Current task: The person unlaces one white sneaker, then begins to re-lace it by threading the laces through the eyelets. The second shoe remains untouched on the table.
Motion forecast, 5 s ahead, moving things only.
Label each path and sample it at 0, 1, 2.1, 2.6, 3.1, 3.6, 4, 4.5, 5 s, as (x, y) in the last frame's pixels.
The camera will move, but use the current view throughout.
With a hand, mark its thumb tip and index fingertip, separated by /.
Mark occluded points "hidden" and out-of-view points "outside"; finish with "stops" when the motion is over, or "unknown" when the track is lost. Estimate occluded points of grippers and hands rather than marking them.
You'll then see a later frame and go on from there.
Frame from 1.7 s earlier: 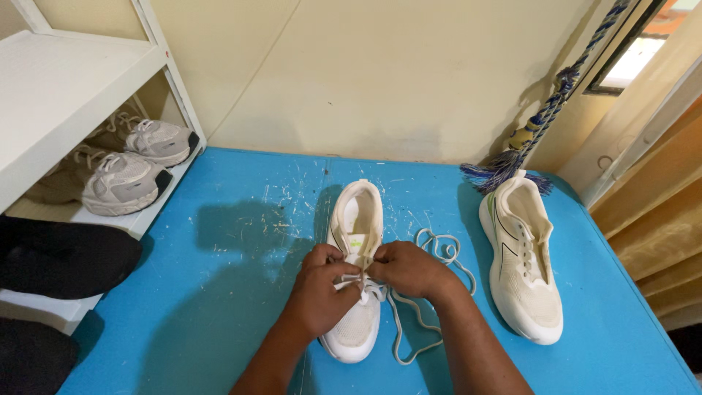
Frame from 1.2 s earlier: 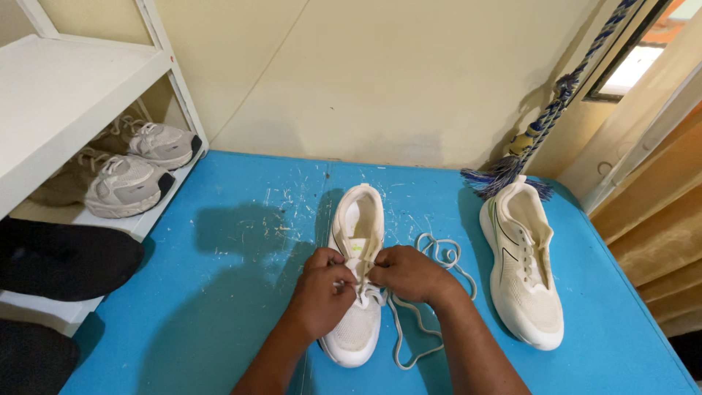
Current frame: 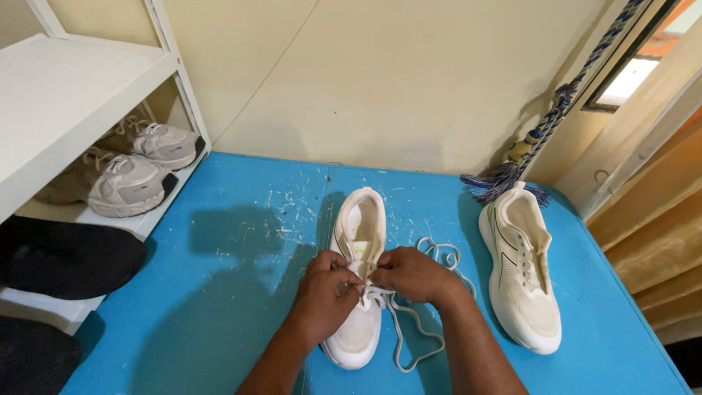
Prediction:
white shoelace: (387, 304) (385, 307) (383, 310) (383, 294) (382, 296) (340, 293) (360, 290) (358, 298) (356, 291)
left hand: (359, 289)/(357, 285) (352, 294)/(353, 290) (338, 303)/(338, 292) (334, 293)/(333, 283) (333, 291)/(338, 281) (330, 291)/(337, 283) (335, 293)/(340, 285) stops
right hand: (374, 278)/(380, 283) (373, 279)/(382, 284) (371, 302)/(375, 293) (399, 296)/(394, 293) (390, 300)/(395, 296) (345, 292)/(350, 293) (368, 283)/(363, 276) (369, 295)/(371, 293) (365, 291)/(364, 282)

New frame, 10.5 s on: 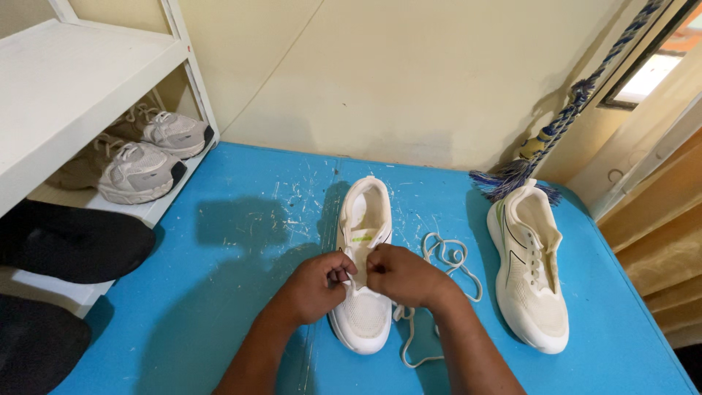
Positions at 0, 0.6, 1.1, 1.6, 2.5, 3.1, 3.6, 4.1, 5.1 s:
white shoelace: (360, 285) (360, 284) (363, 289) (398, 313) (401, 309) (401, 305) (401, 309) (396, 303) (397, 313)
left hand: (345, 290)/(354, 277) (345, 290)/(353, 278) (346, 290)/(353, 279) (348, 288)/(353, 278) (367, 289)/(362, 286) (372, 293)/(370, 279) (356, 289)/(366, 277) (349, 272)/(350, 266) (360, 308)/(375, 277)
right hand: (371, 281)/(373, 281) (370, 282)/(374, 282) (371, 284)/(371, 281) (380, 281)/(380, 281) (382, 270)/(389, 272) (380, 274)/(390, 273) (392, 281)/(393, 278) (389, 278)/(388, 280) (384, 279)/(382, 279)

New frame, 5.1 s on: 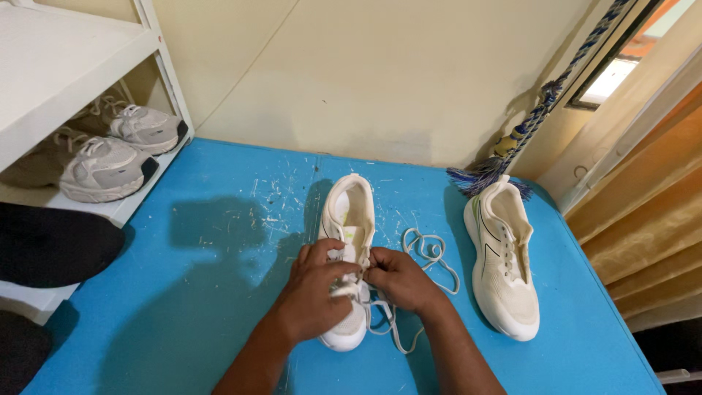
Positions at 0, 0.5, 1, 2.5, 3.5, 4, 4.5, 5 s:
white shoelace: (376, 308) (360, 295) (373, 305) (369, 297) (372, 300) (366, 293) (370, 297) (369, 302)
left hand: (340, 304)/(355, 273) (325, 274)/(321, 270) (349, 283)/(347, 280) (342, 286)/(343, 284) (344, 288)/(347, 285) (344, 290)/(344, 271) (338, 289)/(346, 261) (337, 284)/(339, 273)

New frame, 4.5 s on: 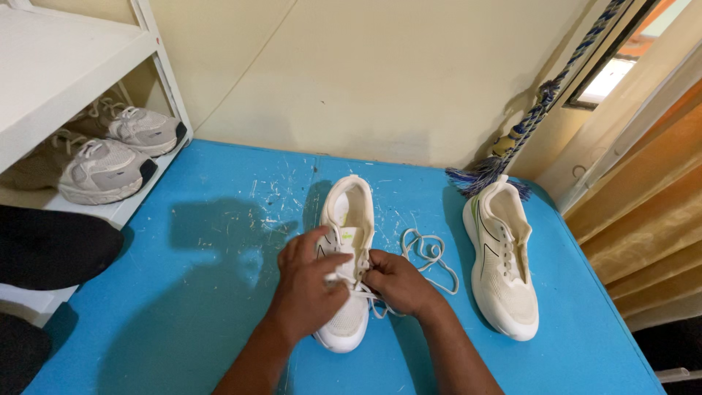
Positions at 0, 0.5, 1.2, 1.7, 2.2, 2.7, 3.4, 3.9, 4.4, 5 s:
white sneaker: (346, 262) (346, 263) (346, 263) (344, 264) (347, 256) (347, 256) (338, 256) (190, 216) (205, 196) (207, 221)
white shoelace: (370, 297) (371, 301) (373, 309) (347, 290) (340, 289) (392, 292) (386, 257) (258, 186) (241, 223) (280, 233)
left hand: (338, 289)/(346, 262) (337, 285)/(339, 274) (346, 284)/(344, 283) (307, 257)/(307, 259) (300, 288)/(309, 281) (383, 287)/(383, 273) (315, 247)/(318, 241) (165, 206)/(174, 196) (238, 247)/(207, 199) (376, 284)/(375, 246)
right hand: (363, 276)/(354, 271) (365, 278)/(354, 274) (365, 279)/(358, 278) (366, 278)/(359, 279) (375, 309)/(377, 297) (369, 311)/(356, 288) (409, 229)/(402, 222) (294, 187)/(291, 177) (255, 244)/(263, 217) (401, 257)/(411, 231)

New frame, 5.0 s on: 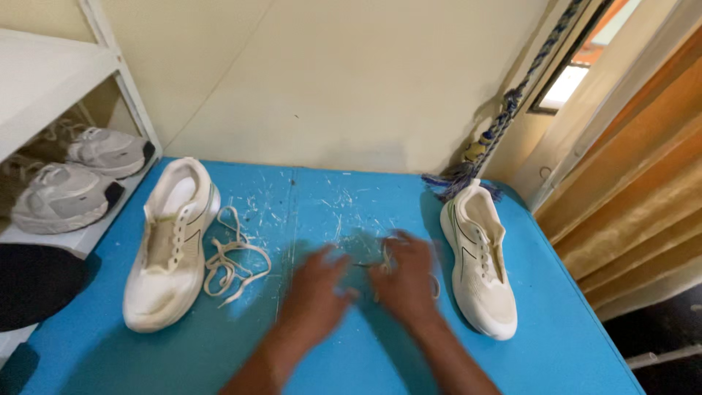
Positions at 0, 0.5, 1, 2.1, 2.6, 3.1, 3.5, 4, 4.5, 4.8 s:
white sneaker: (479, 263) (470, 250) (369, 265) (354, 269) stops
white shoelace: (378, 267) (383, 276) (319, 292) (312, 264) (288, 310) (303, 315) (305, 296) (318, 266) (358, 287) (310, 240)
left hand: (351, 295)/(348, 257) (346, 296)/(354, 295) (292, 288)/(295, 287) (246, 259)/(242, 275) (247, 267)/(267, 252) (286, 248)/(309, 260) (282, 227)/(311, 238) (242, 249)/(249, 258) (358, 299)/(357, 285) (230, 231)/(232, 233)
right hand: (375, 267)/(383, 240) (454, 278)/(461, 249) (364, 294)/(363, 259) (422, 253)/(417, 255) (348, 306)/(335, 275) (358, 295)/(352, 288) (321, 316)/(322, 305) (415, 249)/(410, 242) (369, 278)/(365, 266) (390, 265)/(387, 261)

